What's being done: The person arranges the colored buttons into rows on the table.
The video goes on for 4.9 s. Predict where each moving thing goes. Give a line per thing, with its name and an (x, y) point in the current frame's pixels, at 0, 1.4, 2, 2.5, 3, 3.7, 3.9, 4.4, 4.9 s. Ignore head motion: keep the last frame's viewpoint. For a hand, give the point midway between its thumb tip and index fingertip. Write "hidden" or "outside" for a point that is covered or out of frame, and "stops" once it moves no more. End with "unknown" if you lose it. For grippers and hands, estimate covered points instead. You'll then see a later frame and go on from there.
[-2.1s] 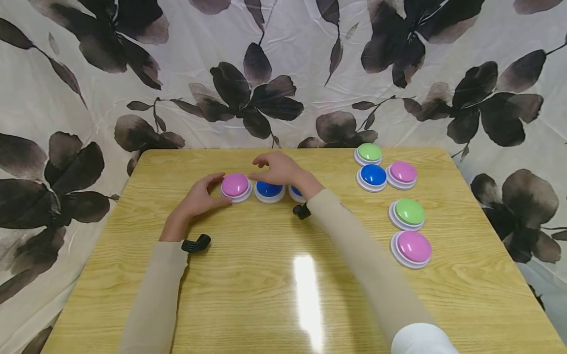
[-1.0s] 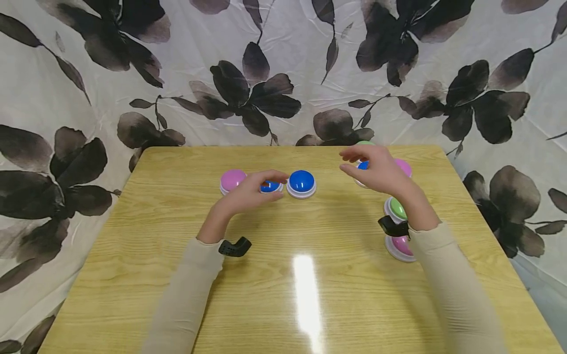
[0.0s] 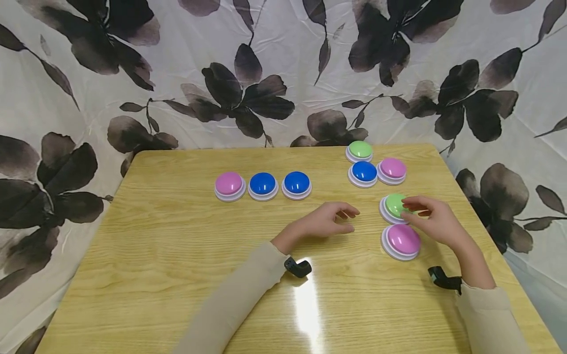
pink button with white base: (402, 241) (392, 239) (380, 236) (363, 233) (338, 226) (307, 221) (297, 218) (263, 213) (238, 202)
left hand: (347, 220) (371, 236) (367, 235) (351, 232) (327, 225) (298, 221) (288, 219) (255, 212) (228, 203)
right hand: (391, 207) (387, 237) (376, 236) (358, 233) (334, 226) (305, 222) (293, 219) (261, 213) (236, 201)

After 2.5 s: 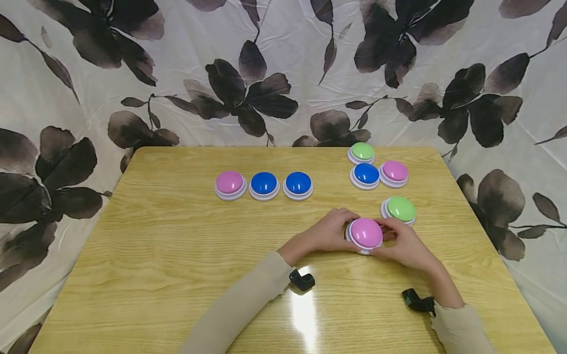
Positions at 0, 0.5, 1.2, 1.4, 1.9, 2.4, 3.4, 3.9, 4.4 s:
pink button with white base: (365, 235) (341, 228) (310, 222) (300, 219) (266, 213) (241, 201) (203, 180) (197, 173) (197, 177)
left hand: (353, 234) (328, 227) (300, 222) (289, 219) (256, 212) (229, 202) (192, 181) (189, 175) (187, 178)
right hand: (360, 235) (336, 228) (307, 223) (295, 219) (263, 213) (238, 200) (201, 179) (195, 174) (196, 176)

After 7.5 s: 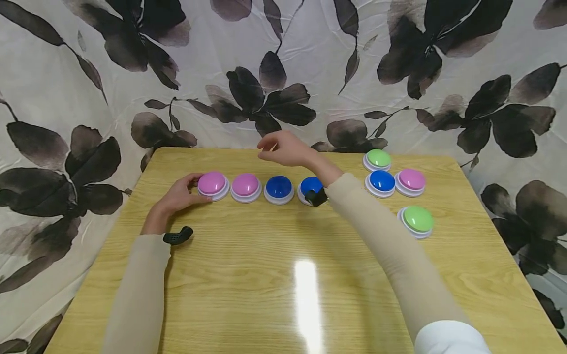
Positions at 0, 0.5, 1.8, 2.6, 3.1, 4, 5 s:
green button with white base: (416, 221) (416, 221) (416, 221) (416, 221) (419, 221) (409, 220) (364, 217)
left hand: (203, 187) (201, 190) (194, 180) (250, 188) (275, 204) (286, 222) (305, 219)
right hand: (251, 154) (300, 167) (396, 192) (412, 213) (410, 220) (400, 219) (357, 217)

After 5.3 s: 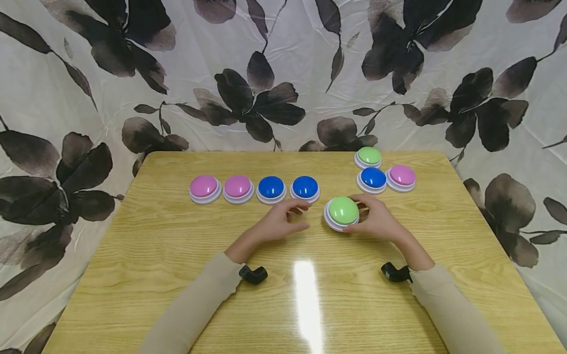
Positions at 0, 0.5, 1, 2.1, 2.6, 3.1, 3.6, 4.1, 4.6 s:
green button with white base: (342, 212) (332, 215) (328, 218) (310, 221) stops
left hand: (301, 215) (309, 216) (312, 217) (298, 220) (296, 221) stops
right hand: (335, 214) (326, 215) (321, 218) (304, 223) (304, 223) (302, 225) (301, 225) (302, 225) (307, 220)

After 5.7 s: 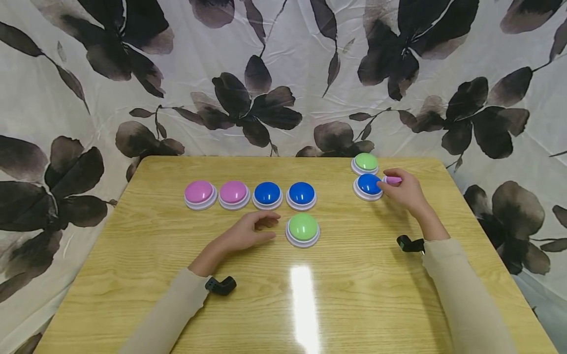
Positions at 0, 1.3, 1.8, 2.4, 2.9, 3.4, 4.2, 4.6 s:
left hand: (270, 225) (256, 233) (260, 233) (267, 223) (274, 214) (284, 208) (295, 206) (302, 203)
right hand: (371, 177) (360, 185) (360, 186) (359, 187) (357, 186) (357, 186) (355, 191) (354, 193)

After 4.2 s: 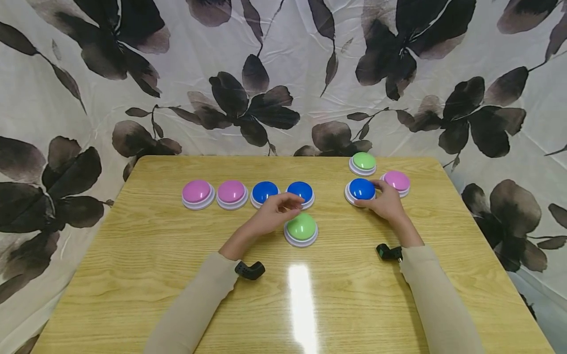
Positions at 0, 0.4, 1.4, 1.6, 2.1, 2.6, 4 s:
blue button with white base: (361, 191) (360, 194) (347, 197) (346, 198) (339, 203) (322, 208) (265, 224)
left hand: (294, 206) (300, 203) (314, 197) (317, 198) (318, 203) (307, 207) (253, 222)
right hand: (353, 190) (352, 193) (339, 197) (338, 198) (330, 203) (315, 207) (261, 224)

